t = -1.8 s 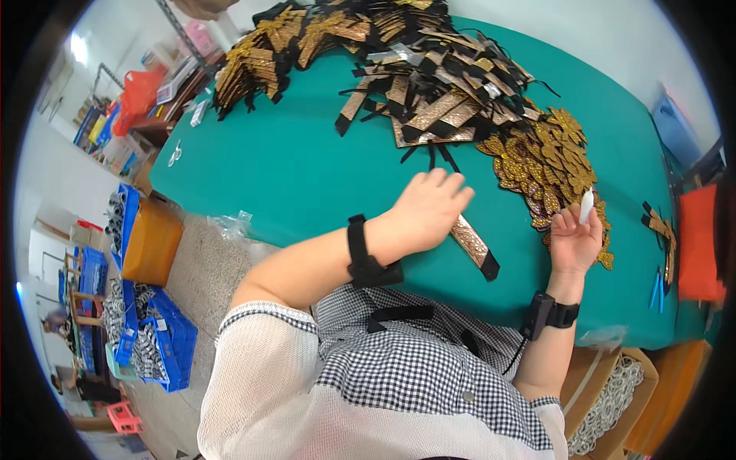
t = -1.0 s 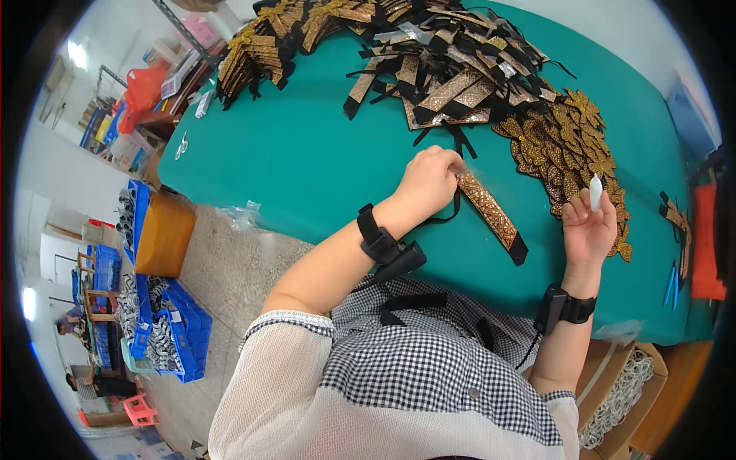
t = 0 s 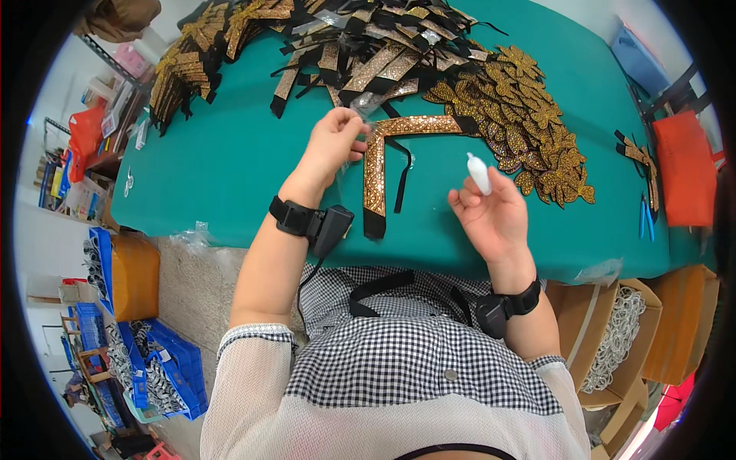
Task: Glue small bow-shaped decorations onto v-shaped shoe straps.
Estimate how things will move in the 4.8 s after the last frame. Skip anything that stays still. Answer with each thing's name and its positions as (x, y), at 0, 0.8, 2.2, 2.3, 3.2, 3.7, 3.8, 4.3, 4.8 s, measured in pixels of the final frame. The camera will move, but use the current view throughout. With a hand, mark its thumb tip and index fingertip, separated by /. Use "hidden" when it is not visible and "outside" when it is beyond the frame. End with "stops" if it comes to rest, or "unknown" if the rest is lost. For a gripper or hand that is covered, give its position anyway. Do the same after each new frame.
gold V-shaped shoe strap with black ends: (378, 130) (359, 131) (373, 140) (373, 140) (373, 140) (373, 140) (373, 140) (381, 139) (431, 155)
small white glue bottle: (478, 174) (501, 135) (500, 163) (501, 167) (505, 178) (496, 180) (510, 179) (587, 194) (589, 206)
clear plastic scrap: (365, 105) hidden (192, 294) (184, 272) (208, 267) (196, 243) (216, 266) hidden hidden
left hand: (358, 115)/(358, 118) (359, 141)/(353, 118) (183, 294)/(175, 286) (181, 280)/(172, 272) (197, 280)/(190, 282) (185, 240)/(169, 242) (174, 243)/(161, 243) (345, 171)/(353, 142) (497, 130)/(497, 120)
right hand: (495, 164)/(476, 163) (518, 134)/(504, 132) (507, 163)/(494, 161) (509, 165)/(495, 164) (513, 173)/(498, 169) (512, 173)/(497, 173) (525, 172)/(511, 172) (593, 194)/(586, 185) (598, 208)/(591, 206)

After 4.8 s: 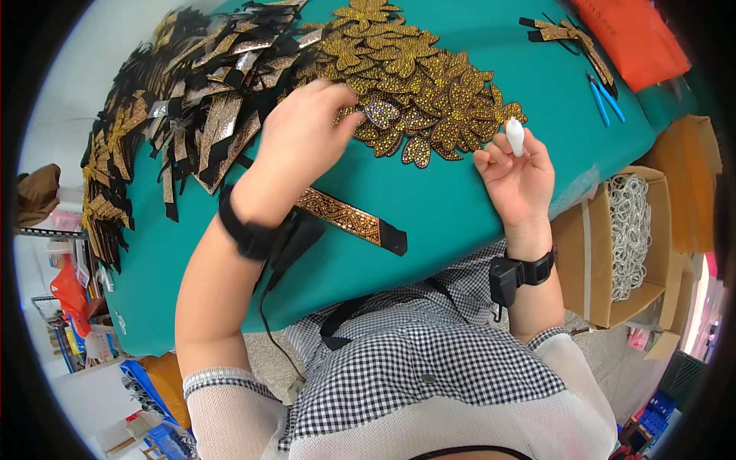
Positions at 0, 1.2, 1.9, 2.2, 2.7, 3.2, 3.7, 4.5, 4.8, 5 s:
small white glue bottle: (515, 136) (421, 145) (348, 158) (338, 157) (336, 157) (333, 159) (335, 155) (354, 118) stops
gold rhinestone bow decoration: (347, 114) (281, 234) (296, 249) (305, 237) (312, 235) (311, 234) (311, 231) (309, 187) stops
left hand: (353, 118)/(347, 107) (282, 219)/(290, 182) (278, 246)/(283, 220) (283, 231)/(282, 217) (288, 230)/(286, 216) (289, 228)/(287, 214) (287, 227)/(286, 215) (286, 186)/(284, 179) (285, 185)/(282, 175) (284, 186)/(280, 172)
right hand: (530, 131)/(517, 135) (451, 130)/(427, 134) (358, 140)/(348, 143) (343, 148)/(342, 137) (339, 152)/(339, 139) (336, 156)/(335, 139) (339, 151)/(336, 137) (372, 105)/(358, 111) stops

